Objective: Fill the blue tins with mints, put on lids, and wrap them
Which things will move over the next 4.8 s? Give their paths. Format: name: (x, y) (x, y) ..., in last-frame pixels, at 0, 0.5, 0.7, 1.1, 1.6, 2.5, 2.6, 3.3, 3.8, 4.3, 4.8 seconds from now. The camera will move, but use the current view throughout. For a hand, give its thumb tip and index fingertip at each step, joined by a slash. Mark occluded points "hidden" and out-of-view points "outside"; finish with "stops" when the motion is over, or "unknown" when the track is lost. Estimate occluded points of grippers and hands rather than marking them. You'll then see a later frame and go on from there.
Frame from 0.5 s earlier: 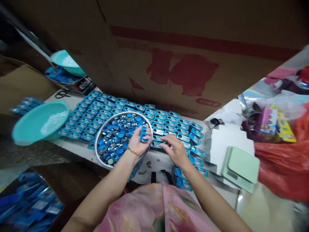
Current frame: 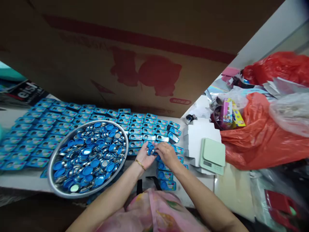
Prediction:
handful of blue and silver lids: (151, 150) (150, 149) (150, 149) (152, 149) (147, 152) (147, 154) (147, 156) (145, 153) (148, 152) (143, 154) (145, 155)
left hand: (150, 141)/(153, 142) (151, 141)/(154, 140) (152, 141)/(155, 141) (154, 139)/(156, 143) (148, 148)/(151, 145) (149, 149)/(149, 147) (149, 152)/(150, 148) (145, 150)/(147, 146) (148, 148)/(148, 143) (143, 150)/(145, 147) (140, 146)/(147, 146)
right hand: (156, 149)/(152, 147) (173, 122)/(172, 120) (172, 124)/(173, 120) (156, 135)/(155, 132) (160, 121)/(160, 118) (149, 153)/(145, 149) (153, 151)/(150, 150) (157, 127)/(158, 121) (150, 151)/(148, 149) (158, 133)/(158, 126) (147, 151)/(145, 150)

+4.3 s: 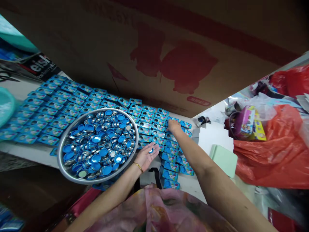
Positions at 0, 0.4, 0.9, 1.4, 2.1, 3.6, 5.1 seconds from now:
handful of blue and silver lids: hidden hidden hidden hidden (117, 156) (147, 153) (147, 152)
left hand: (153, 147)/(155, 143) (150, 143)/(157, 144) (117, 143)/(111, 129) (109, 137)/(107, 133) (116, 143)/(119, 143) (146, 144)/(149, 143) (145, 145)/(150, 141)
right hand: (167, 130)/(168, 123) (156, 148)/(153, 147) (169, 137)/(170, 131) unknown

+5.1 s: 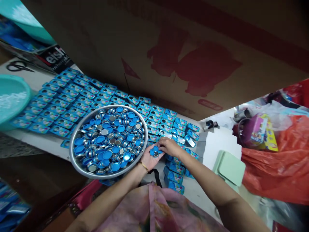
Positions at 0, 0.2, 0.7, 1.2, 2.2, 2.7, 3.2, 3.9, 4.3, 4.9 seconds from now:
handful of blue and silver lids: (155, 151) (153, 150) (152, 150) (153, 151) (150, 156) (153, 160) (150, 163) hidden hidden hidden
left hand: (154, 144)/(158, 140) (153, 143)/(158, 138) (153, 144)/(158, 140) (154, 143)/(157, 139) (150, 145)/(157, 142) (149, 144)/(159, 147) (147, 149)/(156, 148) (122, 147)/(120, 135) (116, 135)/(111, 126) (127, 147)/(131, 148)
right hand: (159, 148)/(156, 148) (158, 148)/(156, 146) (163, 121)/(164, 115) (156, 146)/(154, 145) unknown

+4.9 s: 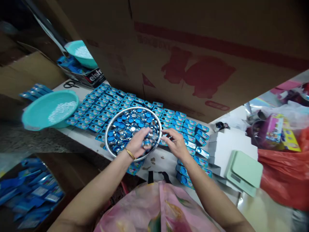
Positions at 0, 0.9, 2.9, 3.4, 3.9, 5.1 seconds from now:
metal bowl of blue lids: (133, 134) (133, 134) (133, 134) (133, 134) (134, 135) (192, 139)
handful of blue and silver lids: (148, 140) (161, 157) (156, 159) (131, 176) hidden (144, 168)
left hand: (149, 130)/(151, 133) (164, 152)/(164, 150) (158, 154)/(158, 153) (135, 170)/(136, 168) unknown
right hand: (164, 138)/(162, 133) (172, 142)/(175, 136) unknown

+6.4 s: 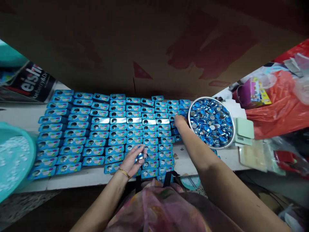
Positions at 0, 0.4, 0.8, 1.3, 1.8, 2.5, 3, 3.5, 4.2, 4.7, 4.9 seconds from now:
handful of blue and silver lids: (140, 157) (142, 151) (140, 145) (139, 142) (144, 139) (146, 138) (141, 139) (140, 136) (142, 137) (140, 135) (139, 133)
left hand: (142, 148)/(144, 146) (145, 142)/(148, 140) (142, 138)/(144, 136) (139, 134)/(143, 133) (145, 131)/(148, 130) (148, 132)/(148, 129) (143, 134)/(143, 131) (139, 131)/(143, 128) (143, 134)/(144, 130) (142, 133)/(144, 127) (142, 133)/(143, 125)

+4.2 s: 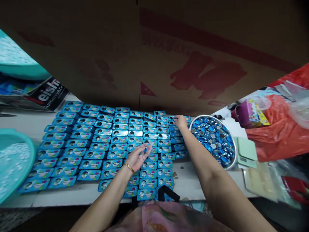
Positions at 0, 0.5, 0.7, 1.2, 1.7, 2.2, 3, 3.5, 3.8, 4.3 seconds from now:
handful of blue and silver lids: (143, 151) (142, 149) (141, 148) (146, 149) (141, 150) (140, 145) (128, 155) hidden hidden hidden
left hand: (145, 148)/(146, 145) (144, 148)/(146, 141) (144, 148)/(145, 140) (149, 146)/(150, 138) (141, 146)/(142, 142) (140, 141)/(142, 137) (131, 149)/(131, 147) (131, 142)/(138, 141) (129, 143)/(136, 140) (123, 159)/(128, 153)
right hand: (174, 120)/(173, 119) (171, 123)/(173, 119) (162, 124)/(162, 120) (155, 131)/(153, 131) (171, 118)/(173, 114) (142, 145)/(140, 143) (156, 115)/(157, 110) (137, 150)/(132, 145) (157, 128)/(153, 125) (159, 120)/(160, 116)

